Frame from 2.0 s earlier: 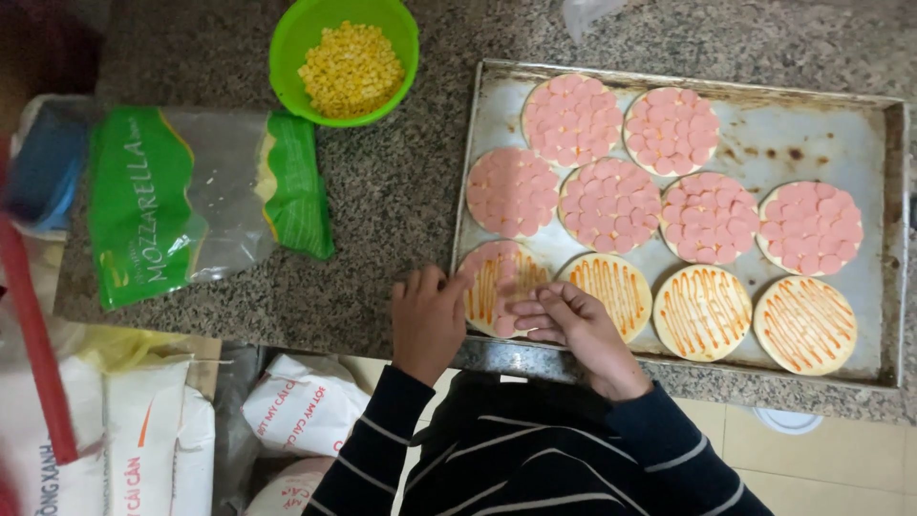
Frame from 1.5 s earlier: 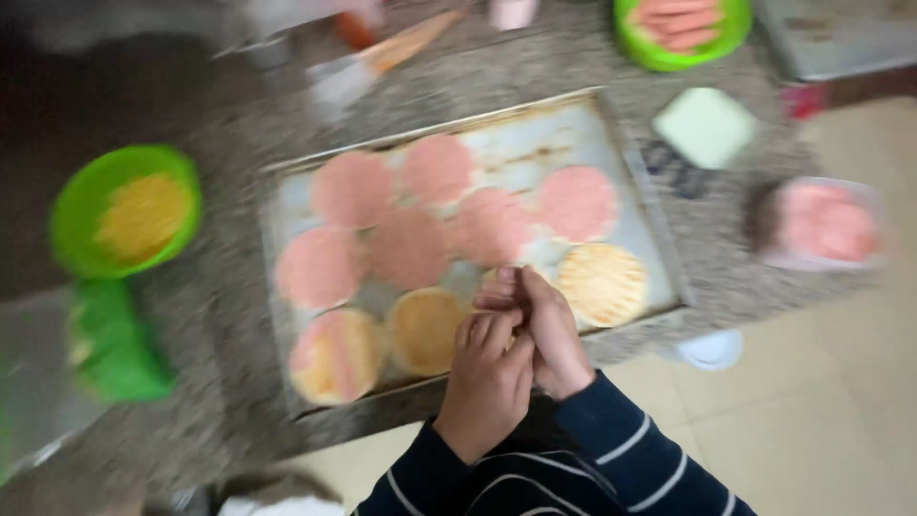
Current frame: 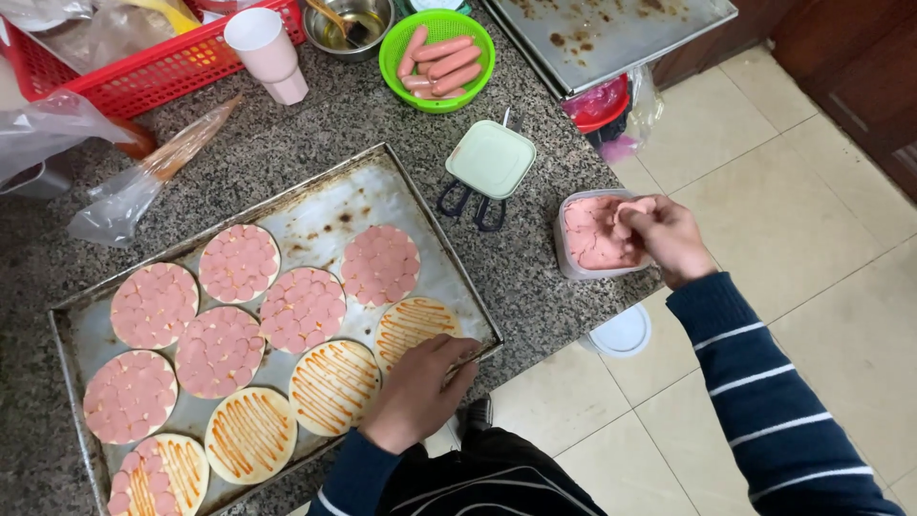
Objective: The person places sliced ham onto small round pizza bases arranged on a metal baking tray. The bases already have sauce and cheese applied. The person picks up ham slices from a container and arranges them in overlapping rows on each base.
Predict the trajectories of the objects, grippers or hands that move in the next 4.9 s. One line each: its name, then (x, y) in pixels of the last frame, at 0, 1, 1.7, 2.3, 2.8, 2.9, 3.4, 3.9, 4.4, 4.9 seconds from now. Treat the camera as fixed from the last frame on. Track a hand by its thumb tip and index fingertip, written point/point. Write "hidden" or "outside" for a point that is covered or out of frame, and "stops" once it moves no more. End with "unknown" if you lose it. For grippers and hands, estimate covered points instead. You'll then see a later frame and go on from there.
handful of pink ham slices: (632, 214) (270, 411) (127, 510) (178, 498) (156, 503) (153, 505) outside (152, 514) (167, 512) (166, 514)
left hand: (475, 364)/(480, 347) (264, 434)/(254, 441) outside outside outside outside outside outside outside outside
right hand: (623, 210)/(627, 217) (271, 389)/(289, 405) (132, 504)/(141, 510) (163, 483)/(167, 494) (149, 506)/(147, 502) (143, 511)/(146, 506) outside outside/(147, 515) outside/(166, 511) (159, 510)/(164, 506)

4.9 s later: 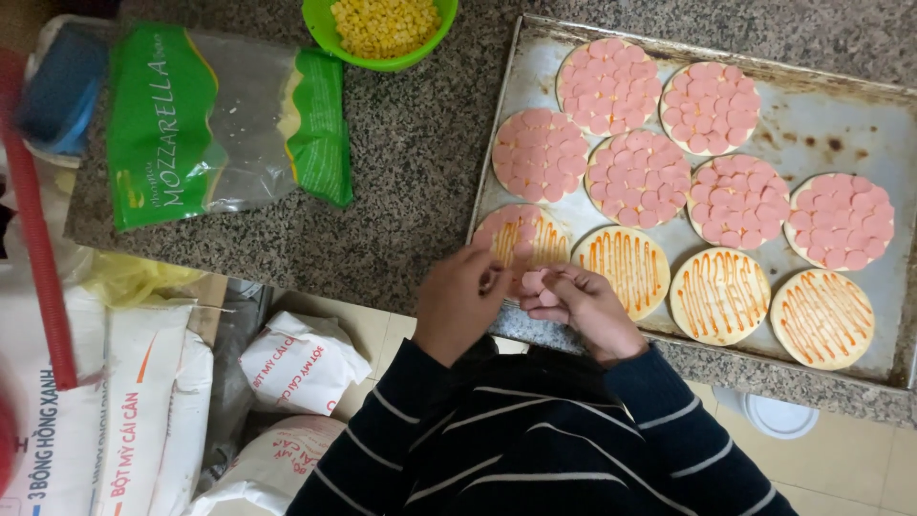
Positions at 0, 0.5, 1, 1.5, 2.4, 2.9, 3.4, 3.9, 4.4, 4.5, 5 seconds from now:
handful of pink ham slices: (537, 284) (556, 280) (566, 282) (557, 280) (557, 260) stops
left hand: (514, 269)/(495, 284) (478, 265)/(474, 272) (502, 277)/(488, 294) (518, 278)/(502, 284) (532, 262)/(522, 264) (503, 226)/(497, 229) (516, 224)/(499, 225) (547, 254)/(537, 250) (552, 271)/(554, 268) (543, 271)/(543, 264) (511, 237)/(500, 249)
right hand: (544, 278)/(529, 274) (547, 277)/(538, 272) (561, 267)/(553, 269) (569, 262)/(548, 266) (563, 248)/(544, 244) (566, 252)/(550, 247) (557, 261)/(549, 253) stops

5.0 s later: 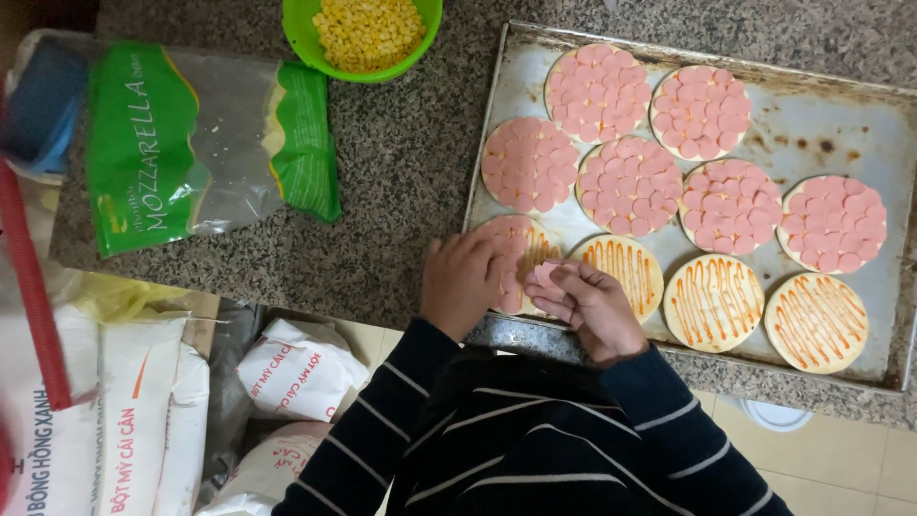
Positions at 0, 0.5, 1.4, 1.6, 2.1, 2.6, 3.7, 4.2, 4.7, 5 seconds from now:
handful of pink ham slices: (547, 277) (541, 279) (549, 283) (555, 283) (539, 283) (524, 297) (529, 283) (533, 288) stops
left hand: (501, 253)/(491, 265) (506, 249)/(487, 261) (503, 278)/(495, 279) (498, 279)/(487, 287) (518, 278)/(510, 275) (512, 264)/(507, 264) (486, 245)/(470, 260) (487, 263)/(480, 259) (487, 261)/(472, 271) (506, 273)/(489, 277)
right hand: (550, 273)/(542, 262) (551, 269)/(537, 263) (546, 273)/(542, 275) (547, 274)/(549, 274) (537, 287)/(528, 280) (520, 299)/(511, 289) (533, 287)/(526, 277) (532, 286)/(522, 276) (546, 290)/(541, 267) (545, 284)/(540, 260)

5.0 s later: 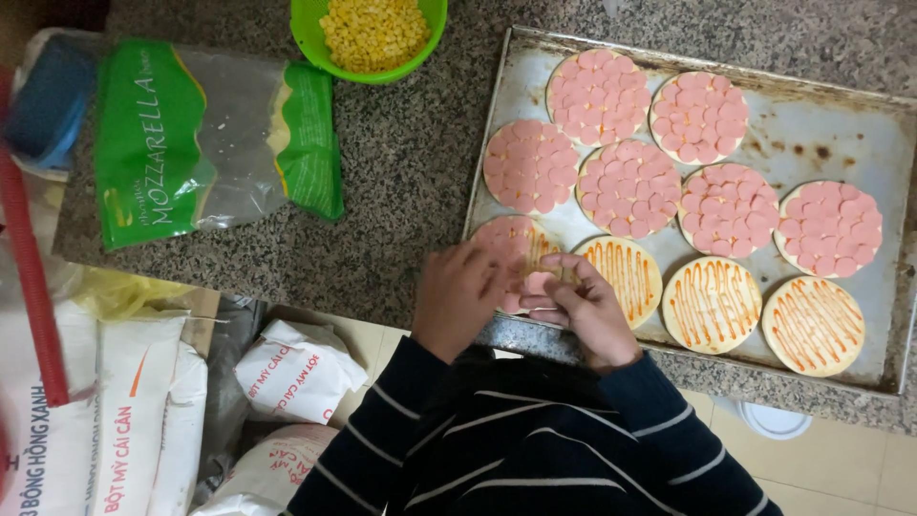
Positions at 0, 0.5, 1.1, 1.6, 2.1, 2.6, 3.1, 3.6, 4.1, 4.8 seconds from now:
handful of pink ham slices: (540, 287) (547, 295) (584, 285) (594, 273) (603, 277) (584, 274) (591, 284) (596, 278) stops
left hand: (508, 271)/(492, 275) (545, 287)/(548, 274) (585, 290)/(578, 289) (554, 229)/(541, 240) (556, 210)/(539, 235) (585, 264)/(580, 263) (592, 269)/(584, 262) (563, 255)/(551, 267) (564, 234)/(545, 250) (585, 257)/(565, 256)
right hand: (547, 284)/(542, 260) (550, 288)/(537, 274) (584, 272)/(574, 269) (603, 284)/(601, 261) (597, 274)/(587, 264) (587, 271)/(578, 263) (587, 276)/(572, 271) (600, 272)/(582, 268) stops

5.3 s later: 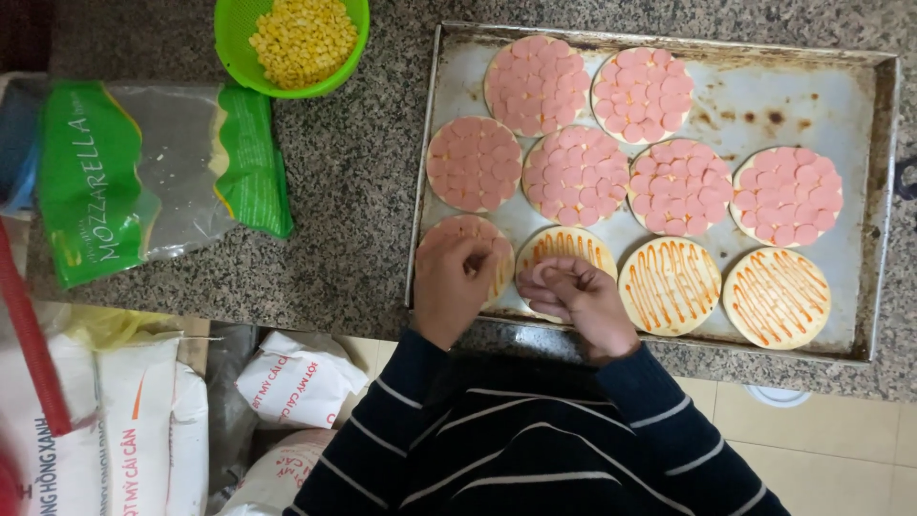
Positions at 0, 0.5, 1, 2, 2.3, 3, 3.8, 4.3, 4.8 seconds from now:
left hand: (495, 247)/(492, 253) (506, 247)/(491, 273) (500, 251)/(484, 281) (477, 263)/(478, 279) (510, 273)/(499, 285) (492, 274)/(480, 279) (544, 332)/(573, 306) (823, 425)/(843, 409) (871, 420)/(876, 400)
right hand: (544, 272)/(536, 267) (548, 269)/(541, 265) (544, 271)/(537, 268) (542, 278)/(532, 274) (557, 273)/(546, 273) (559, 275)/(547, 278) (589, 301)/(559, 299) (896, 349)/(859, 336) outside

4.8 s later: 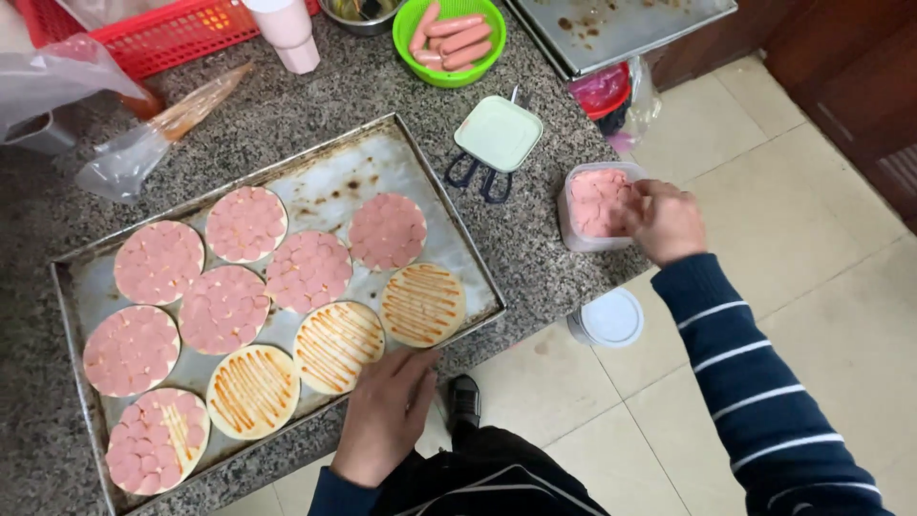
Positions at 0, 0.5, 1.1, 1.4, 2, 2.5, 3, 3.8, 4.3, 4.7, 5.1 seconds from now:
handful of pink ham slices: hidden (618, 206) (635, 189) (615, 207) (346, 338) (231, 420) (226, 413) (202, 422) (198, 431) (171, 443) (165, 446)
left hand: (434, 375)/(440, 355) (445, 371)/(450, 354) (445, 368)/(448, 352) (440, 363)/(443, 350) (317, 366)/(315, 356) (195, 428)/(190, 433) (113, 481)/(116, 485) (158, 467)/(154, 486) (133, 453)/(136, 456) (123, 446)/(133, 451) (110, 448)/(125, 455)
right hand: (617, 207)/(637, 190) (613, 202)/(619, 200) (649, 191)/(637, 180) (601, 190)/(581, 189) (343, 320)/(327, 320) (240, 388)/(242, 390) (212, 400)/(214, 401) (187, 407)/(193, 412) (188, 414)/(189, 414) (182, 421)/(187, 426) (174, 430)/(183, 428)

